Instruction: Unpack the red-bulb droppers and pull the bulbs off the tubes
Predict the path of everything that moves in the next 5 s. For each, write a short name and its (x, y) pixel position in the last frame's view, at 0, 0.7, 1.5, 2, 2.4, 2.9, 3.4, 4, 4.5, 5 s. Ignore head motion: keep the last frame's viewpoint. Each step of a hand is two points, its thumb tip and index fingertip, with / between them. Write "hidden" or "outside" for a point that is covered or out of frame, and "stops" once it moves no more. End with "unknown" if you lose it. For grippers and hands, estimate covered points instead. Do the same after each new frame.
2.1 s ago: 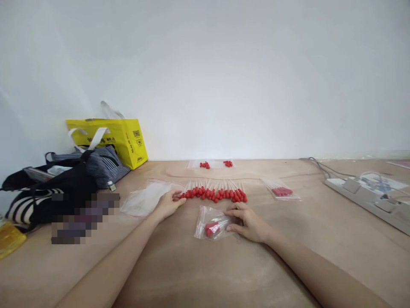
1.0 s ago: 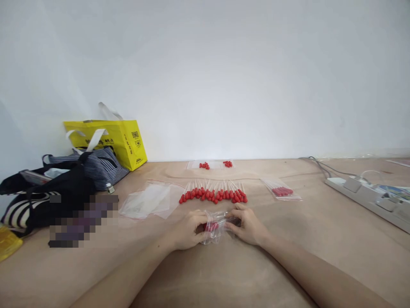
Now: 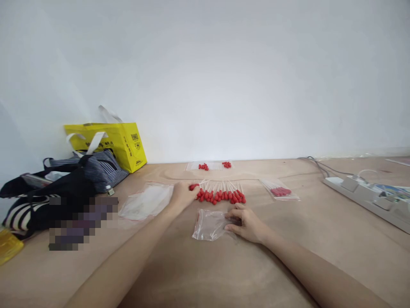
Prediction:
clear zip bag: (209, 225) (213, 228) (203, 228) (169, 212) (148, 202) (143, 202) stops
bunch of red-bulb droppers: (194, 187) (189, 194) (189, 194) hidden hidden hidden hidden hidden hidden hidden
clear zip bag: (279, 191) (279, 191) (279, 191) (279, 191) (279, 191) (274, 186) (277, 180) (210, 239) (215, 234) (215, 229)
left hand: (197, 188)/(198, 192) (209, 205)/(203, 204) (194, 216)/(194, 206) unknown
right hand: (226, 228)/(225, 221) (227, 231)/(223, 222) (224, 230)/(219, 223) (209, 191)/(210, 191) (216, 193)/(218, 193) (266, 188)/(279, 187) (280, 187)/(278, 183) (218, 246)/(213, 231) (225, 222)/(224, 215) (227, 218)/(229, 215)

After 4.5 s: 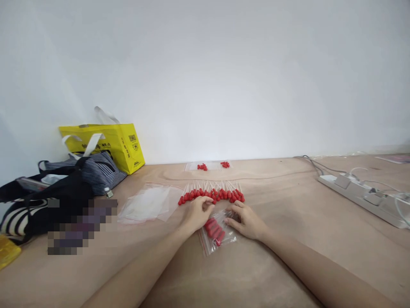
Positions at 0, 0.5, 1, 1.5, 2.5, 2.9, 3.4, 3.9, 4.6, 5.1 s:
clear zip bag: (217, 232) (216, 227) (219, 227) (221, 233) (221, 233) (224, 233) (229, 239) (227, 238) (221, 229) (220, 230)
left hand: (214, 208)/(214, 205) (208, 225)/(201, 211) (216, 223)/(207, 213) (219, 229)/(211, 215) (215, 224)/(212, 213) (218, 229)/(218, 223) (218, 233)/(217, 227) (218, 223)/(210, 229) (203, 222)/(203, 220) (208, 225)/(215, 223)
right hand: (225, 221)/(224, 214) (227, 217)/(229, 214) (211, 233)/(208, 216) (216, 220)/(205, 216) (218, 217)/(215, 221) (217, 220)/(209, 220) (217, 223)/(209, 227) (217, 222)/(214, 226) (227, 242)/(220, 212) (234, 251)/(222, 221)

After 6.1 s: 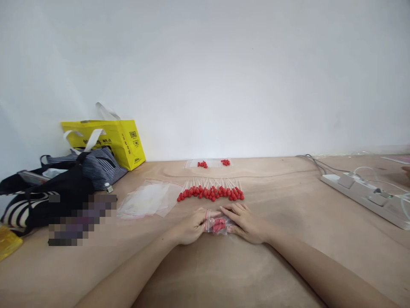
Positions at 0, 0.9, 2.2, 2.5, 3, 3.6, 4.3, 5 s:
clear zip bag: (219, 223) (213, 225) (209, 224) (209, 225) (209, 225) (210, 224) (209, 225) (215, 227)
bunch of red-bulb droppers: (217, 223) (202, 223) (161, 201) (176, 190) (185, 190) stops
bunch of red-bulb droppers: (218, 228) (207, 229) (207, 229) (207, 229) (207, 229) (207, 229) (207, 229) (200, 228)
left hand: (215, 221)/(223, 218) (206, 228)/(207, 232) (172, 192)/(168, 199) (187, 186)/(185, 186) (194, 177)/(192, 184) (198, 186)/(194, 186) (193, 211)/(192, 216) (199, 232)/(203, 233)

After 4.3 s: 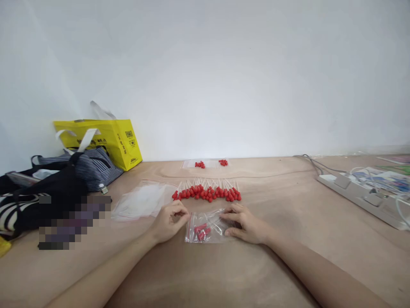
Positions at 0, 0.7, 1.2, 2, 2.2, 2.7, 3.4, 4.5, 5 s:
clear zip bag: (206, 227) (211, 229) (207, 228) (206, 228) (206, 228) (200, 231) hidden (141, 200) (141, 200)
bunch of red-bulb droppers: (203, 231) (196, 230) (188, 228) (174, 190) (177, 190) (178, 193) (178, 193) hidden hidden
left hand: (189, 213)/(188, 218) (195, 235)/(199, 235) (191, 231)/(190, 233) (178, 188)/(174, 194) (185, 187)/(177, 195) (194, 216)/(188, 214) unknown
right hand: (225, 236)/(218, 218) (224, 236)/(217, 218) (225, 236)/(219, 218) (227, 235)/(221, 218) (226, 235)/(221, 218) (220, 238)/(214, 225) (221, 237)/(215, 224) (223, 200)/(227, 182) (225, 199)/(226, 181)

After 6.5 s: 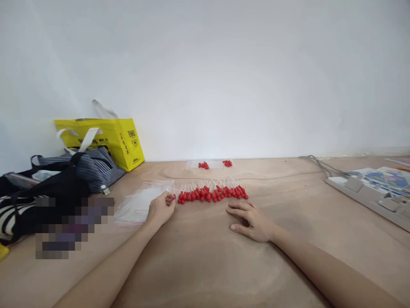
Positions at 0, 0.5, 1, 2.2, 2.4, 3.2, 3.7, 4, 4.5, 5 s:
red dropper bulb: (174, 197) (202, 208) (212, 208) (212, 215) (212, 214) (194, 208) (191, 211) stops
clear dropper tube: (174, 186) (215, 199) (221, 207) (218, 215) (218, 214) (218, 205) (220, 205) (217, 208) (220, 214) (220, 214)
left hand: (174, 200)/(174, 200) (197, 211)/(203, 207) (208, 213)/(214, 206) (205, 215)/(214, 216) (205, 215)/(214, 216) (194, 211)/(197, 210) (195, 213)/(191, 210) (183, 203)/(185, 200) (190, 200)/(189, 197) (185, 204)/(188, 200)
right hand: (233, 230)/(226, 211) (228, 214)/(225, 194) (220, 209)/(216, 207) (223, 213)/(219, 217) (223, 213)/(218, 216) (229, 211)/(218, 204) (225, 212)/(219, 216) (219, 221)/(215, 220) (228, 207)/(223, 211) (228, 210)/(222, 204)

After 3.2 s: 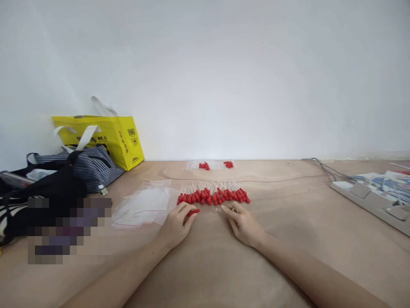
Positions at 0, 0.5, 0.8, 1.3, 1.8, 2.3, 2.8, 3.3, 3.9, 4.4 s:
clear dropper tube: (219, 209) (221, 208) (218, 212) (221, 219) stops
red dropper bulb: hidden hidden hidden (183, 201) (184, 204) (213, 220) (213, 219) (214, 221) (182, 205) (185, 207)
clear dropper tube: hidden hidden hidden hidden (192, 194) (222, 217) (219, 218) (221, 221) (225, 202) (222, 212)
left hand: (194, 214)/(197, 214) (195, 217)/(192, 213) (184, 205)/(185, 202) (190, 203)/(189, 199) (185, 208)/(188, 204) (209, 224)/(214, 222) (212, 219)/(216, 218) (208, 220)/(216, 222) (182, 207)/(188, 200) (187, 210)/(183, 212)
right hand: (230, 215)/(219, 208) (226, 216)/(220, 220) (220, 225)/(216, 224) (229, 212)/(225, 215) (229, 215)/(223, 208) (225, 216)/(218, 215) (224, 219)/(215, 217) (225, 221)/(218, 222) (237, 215)/(225, 203) (226, 216)/(220, 219)

